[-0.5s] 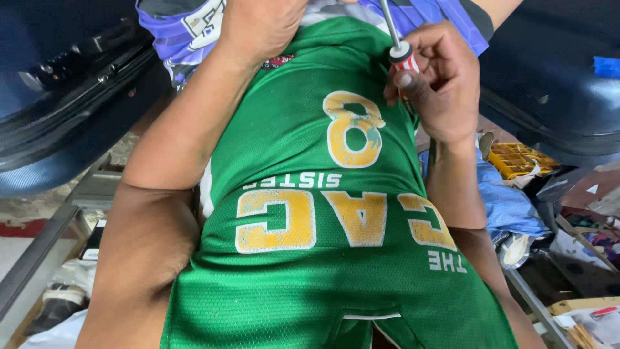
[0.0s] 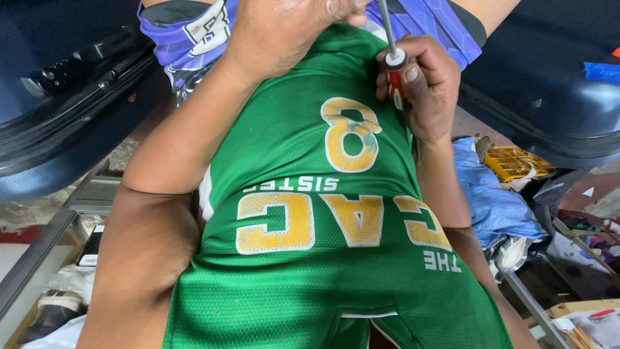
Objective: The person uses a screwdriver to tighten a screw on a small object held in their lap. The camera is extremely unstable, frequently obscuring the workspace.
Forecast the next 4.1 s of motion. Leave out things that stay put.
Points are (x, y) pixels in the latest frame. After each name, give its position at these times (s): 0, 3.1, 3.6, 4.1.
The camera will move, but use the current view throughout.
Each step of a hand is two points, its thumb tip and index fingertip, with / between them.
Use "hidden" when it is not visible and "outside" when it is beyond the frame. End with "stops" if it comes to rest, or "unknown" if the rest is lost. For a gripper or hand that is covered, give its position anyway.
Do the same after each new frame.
screwdriver with stars-and-stripes handle: (395, 58) outside outside outside
right hand: (411, 69)/(389, 60) outside outside outside

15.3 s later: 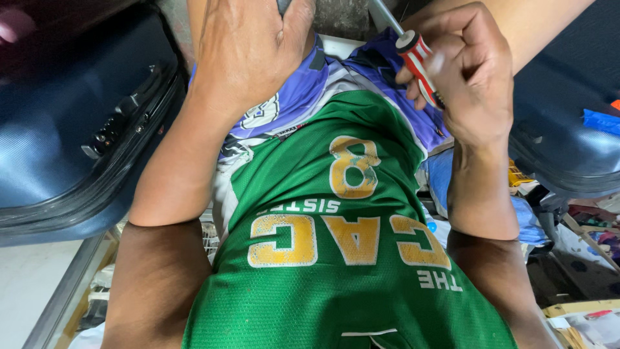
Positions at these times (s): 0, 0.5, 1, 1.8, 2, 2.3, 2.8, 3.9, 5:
screwdriver with stars-and-stripes handle: (407, 42) (407, 42) (414, 50) (416, 71) (420, 75) (422, 94) (408, 46) (398, 67) (407, 86)
pliers with green and black handles: hidden (284, 4) (297, 8) (322, 15) (333, 17) (329, 23) (358, 46) (332, 71) (317, 68)
small metal part with screw: hidden hidden hidden hidden hidden (363, 20) (377, 37) (371, 64) (370, 70)
right hand: (421, 55)/(431, 31) (445, 37)/(430, 37) (414, 66)/(442, 55) (414, 85)/(438, 63) (414, 91)/(433, 66) (414, 113)/(432, 85) (390, 51)/(386, 43) (380, 69)/(372, 85) (375, 82)/(387, 85)

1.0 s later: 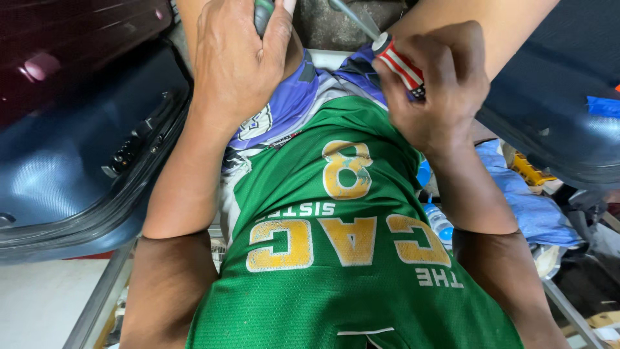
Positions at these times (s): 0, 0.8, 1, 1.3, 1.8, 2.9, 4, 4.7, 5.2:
screwdriver with stars-and-stripes handle: (383, 44) (391, 64) (396, 68) (397, 86) (379, 42) (370, 63) (378, 79) (377, 81) (376, 75)
pliers with green and black handles: (266, 19) (285, 22) (297, 23) (298, 29) (325, 47) (301, 72) (290, 72) stops
small metal part with screw: hidden hidden hidden (329, 22) (344, 37) (341, 62) (340, 68) stops
right hand: (386, 59)/(407, 45) (392, 78)/(408, 54) (394, 85)/(405, 57) (393, 105)/(404, 75) (361, 48)/(358, 41) (353, 66)/(350, 83) (347, 78)/(358, 80) (349, 76)/(357, 78) (348, 61)/(346, 80)

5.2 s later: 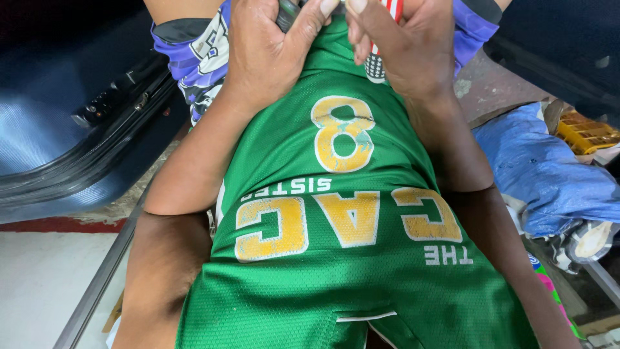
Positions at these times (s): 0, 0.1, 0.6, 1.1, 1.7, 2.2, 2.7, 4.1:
screwdriver with stars-and-stripes handle: (389, 12) (386, 11) (389, 10) (390, 8) (380, 13) (378, 14) (371, 22) (386, 11)
pliers with green and black handles: (289, 12) (286, 11) (283, 8) (284, 9) (283, 11) (288, 14) (286, 16) (305, 16)
left hand: (323, 1)/outside outside/(321, 1) outside outside/(331, 9) outside/(326, 13) outside/(329, 12) (323, 0)/(327, 14) (315, 22)/(315, 10)
right hand: outside/(354, 21) outside/(354, 18) outside/(378, 3) outside/(362, 8) outside/(347, 21) outside/(349, 25) outside/(349, 23) outside/(357, 26)

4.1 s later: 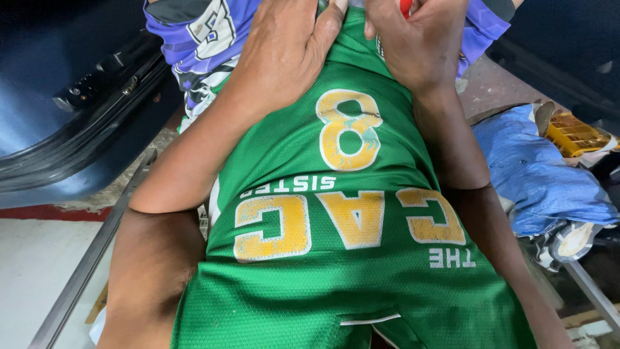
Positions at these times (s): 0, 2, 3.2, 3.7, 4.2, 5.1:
screwdriver with stars-and-stripes handle: (405, 7) (393, 11) (401, 41) (399, 40) (401, 40) (385, 45)
pliers with green and black handles: (322, 6) hidden (285, 5) (288, 1) outside outside
right hand: outside/(373, 21) outside/(363, 20) (413, 63)/(417, 30) (411, 47)/(403, 33) (409, 65)/(426, 42) (385, 74)/(390, 53)

